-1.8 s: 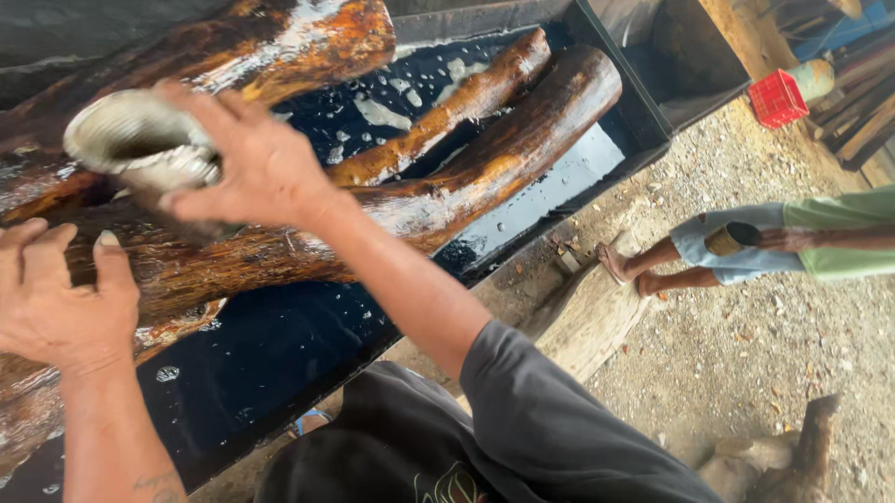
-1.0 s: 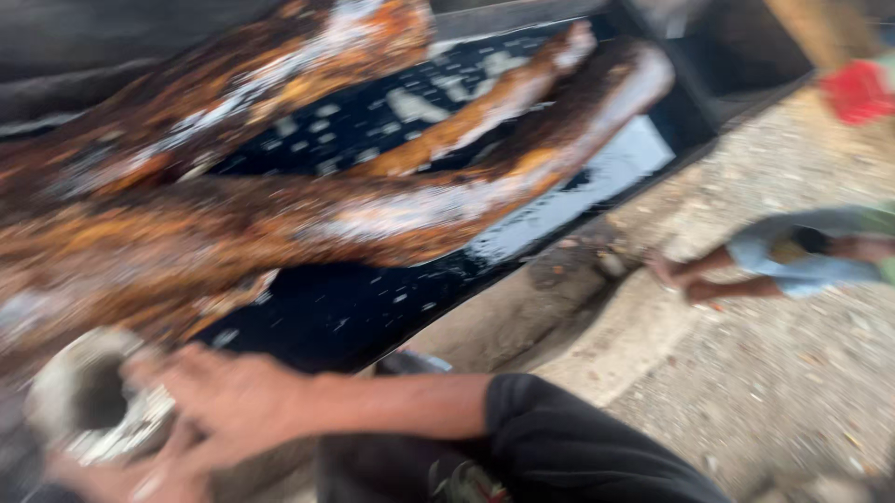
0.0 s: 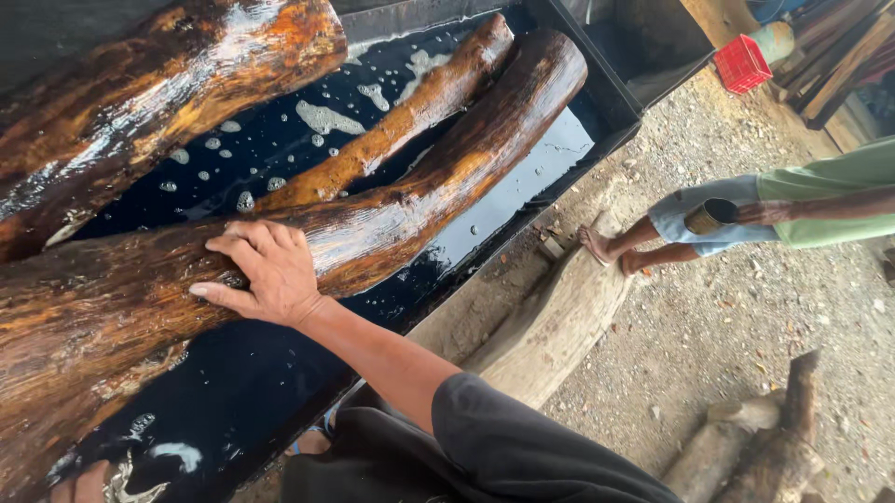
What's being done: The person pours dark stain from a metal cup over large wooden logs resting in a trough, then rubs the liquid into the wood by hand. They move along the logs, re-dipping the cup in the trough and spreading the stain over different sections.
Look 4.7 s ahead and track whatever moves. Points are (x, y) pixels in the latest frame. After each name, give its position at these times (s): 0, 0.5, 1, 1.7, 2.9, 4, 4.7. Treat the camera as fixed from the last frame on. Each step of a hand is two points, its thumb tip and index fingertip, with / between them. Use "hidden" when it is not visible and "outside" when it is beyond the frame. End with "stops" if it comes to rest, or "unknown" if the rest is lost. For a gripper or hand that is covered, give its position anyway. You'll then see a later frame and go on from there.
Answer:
dented metal cup: (123, 483) (78, 501) outside outside outside (176, 407) outside
left hand: (138, 491)/(93, 453) (132, 498)/(41, 497) outside outside outside (198, 434)/(147, 383) (38, 387)/outside
right hand: (196, 293)/(214, 243) (216, 291)/(222, 251) (247, 242)/(252, 216) (273, 193)/(291, 193) (236, 245)/(245, 223) (322, 218)/(319, 193) (312, 219)/(310, 194)

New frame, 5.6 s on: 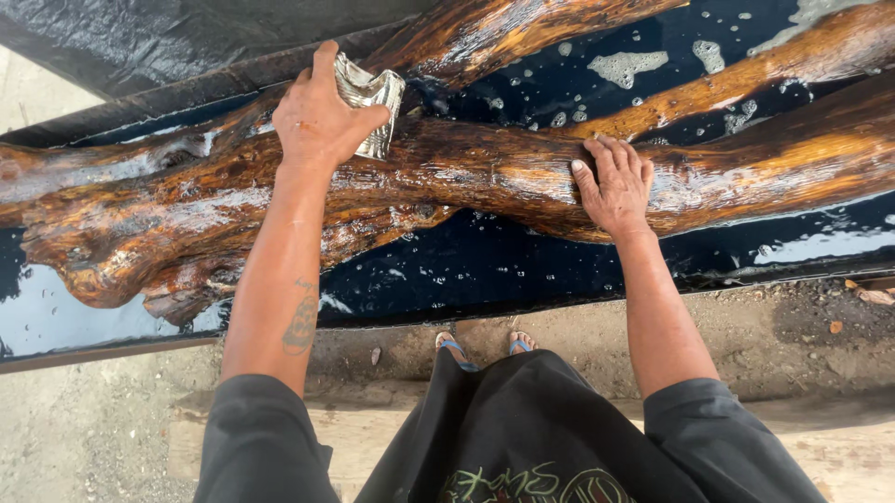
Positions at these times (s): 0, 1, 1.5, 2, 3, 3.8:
dented metal cup: (366, 105) (456, 178) (396, 271) (447, 258) (475, 246) (468, 268)
left hand: (380, 115)/(327, 41) (445, 218)/(453, 129) (390, 298)/(388, 246) (443, 284)/(436, 232) (468, 275)/(461, 211) (458, 294)/(459, 242)
right hand: (576, 164)/(589, 140) (574, 178)/(591, 147) (610, 265)/(631, 246) (605, 261)/(626, 247) (599, 258)/(627, 232) (615, 262)/(635, 244)

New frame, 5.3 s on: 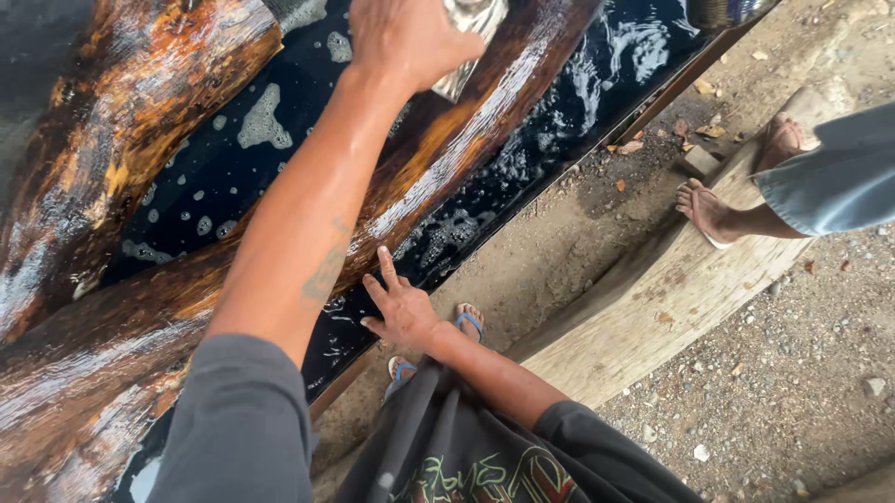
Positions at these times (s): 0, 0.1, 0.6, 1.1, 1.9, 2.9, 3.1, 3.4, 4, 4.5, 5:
dented metal cup: hidden (443, 48) (278, 356) (311, 349) (288, 341) outside (17, 474) (225, 394) (299, 333) (156, 379) (137, 398)
right hand: (368, 323)/(367, 274) (370, 318)/(370, 272) (397, 287)/(403, 254) (417, 268)/(425, 246) (415, 270)/(421, 250) (444, 239)/(450, 221) (445, 234)/(451, 216) (447, 232)/(452, 216) (446, 230)/(450, 214) (446, 227)/(451, 211) (450, 219)/(456, 201)

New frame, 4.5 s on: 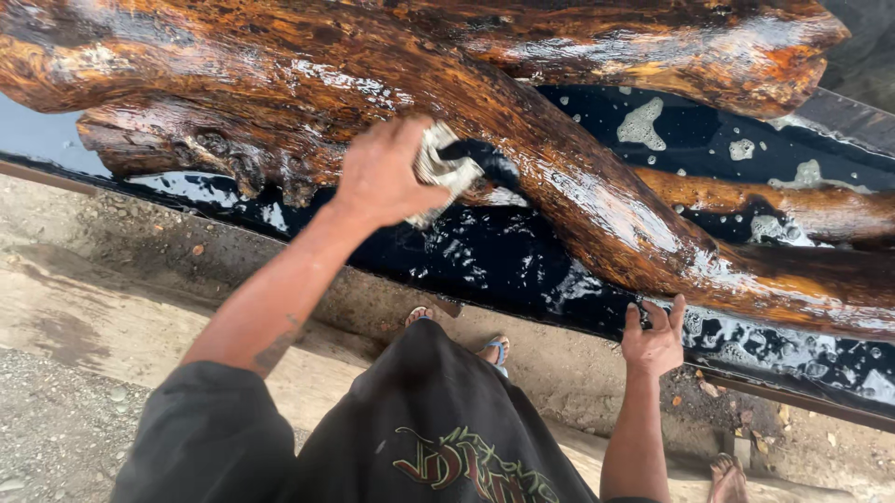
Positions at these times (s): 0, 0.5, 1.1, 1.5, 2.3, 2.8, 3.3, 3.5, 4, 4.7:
dented metal cup: (442, 170) (415, 164) (383, 156) (473, 245) (486, 191) (188, 47) (339, 140) (387, 170) (469, 252) (475, 200)

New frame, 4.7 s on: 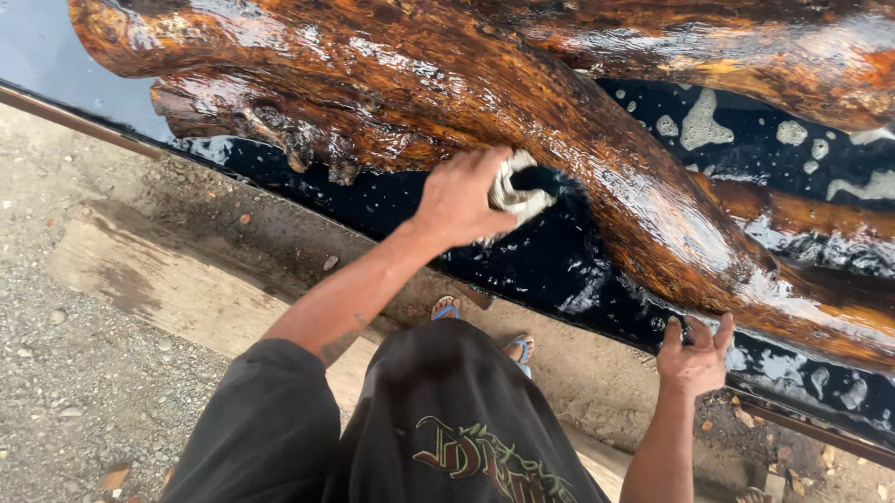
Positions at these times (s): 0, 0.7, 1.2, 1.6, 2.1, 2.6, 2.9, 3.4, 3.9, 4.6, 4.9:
dented metal cup: (516, 193) hidden hidden hidden (479, 196) (526, 231) (542, 233) (539, 237) (518, 242) (772, 86) (783, 58)
right hand: (672, 320)/(687, 319) (680, 324)/(697, 320) (686, 323)/(698, 329) (680, 320)/(695, 320) (528, 276)/(559, 234) (516, 267)/(552, 213) (541, 271)/(565, 217) (538, 267)/(556, 211) (522, 276)/(540, 220) (755, 131)/(839, 46) (770, 101)/(834, 14)

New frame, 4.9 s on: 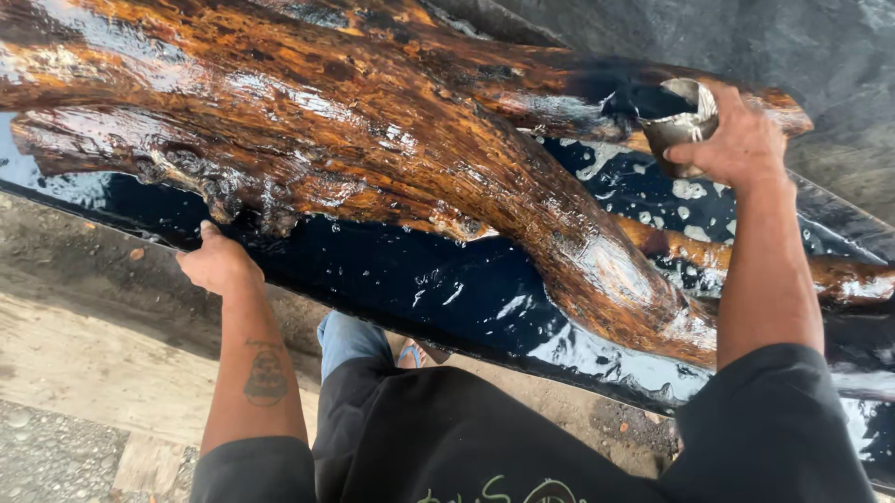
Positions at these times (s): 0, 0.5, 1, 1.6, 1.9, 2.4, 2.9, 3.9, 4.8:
dented metal cup: (678, 123) (586, 74) (627, 93) (488, 300) (478, 292) (489, 297) (626, 214) (665, 151) (817, 167)
left hand: (203, 219)/(178, 246) (212, 217)/(189, 246) (204, 212)/(179, 241) (192, 208)/(177, 227) (189, 213)/(178, 227) (186, 211)/(173, 246) (191, 212)/(182, 231) (195, 221)/(153, 261) (190, 220)/(170, 238)
right hand: (671, 159)/(713, 91) (589, 113)/(597, 31) (611, 137)/(682, 55) (494, 333)/(509, 280) (483, 319)/(485, 273) (484, 334)/(517, 281) (623, 246)/(671, 182) (657, 161)/(707, 106) (796, 191)/(885, 125)

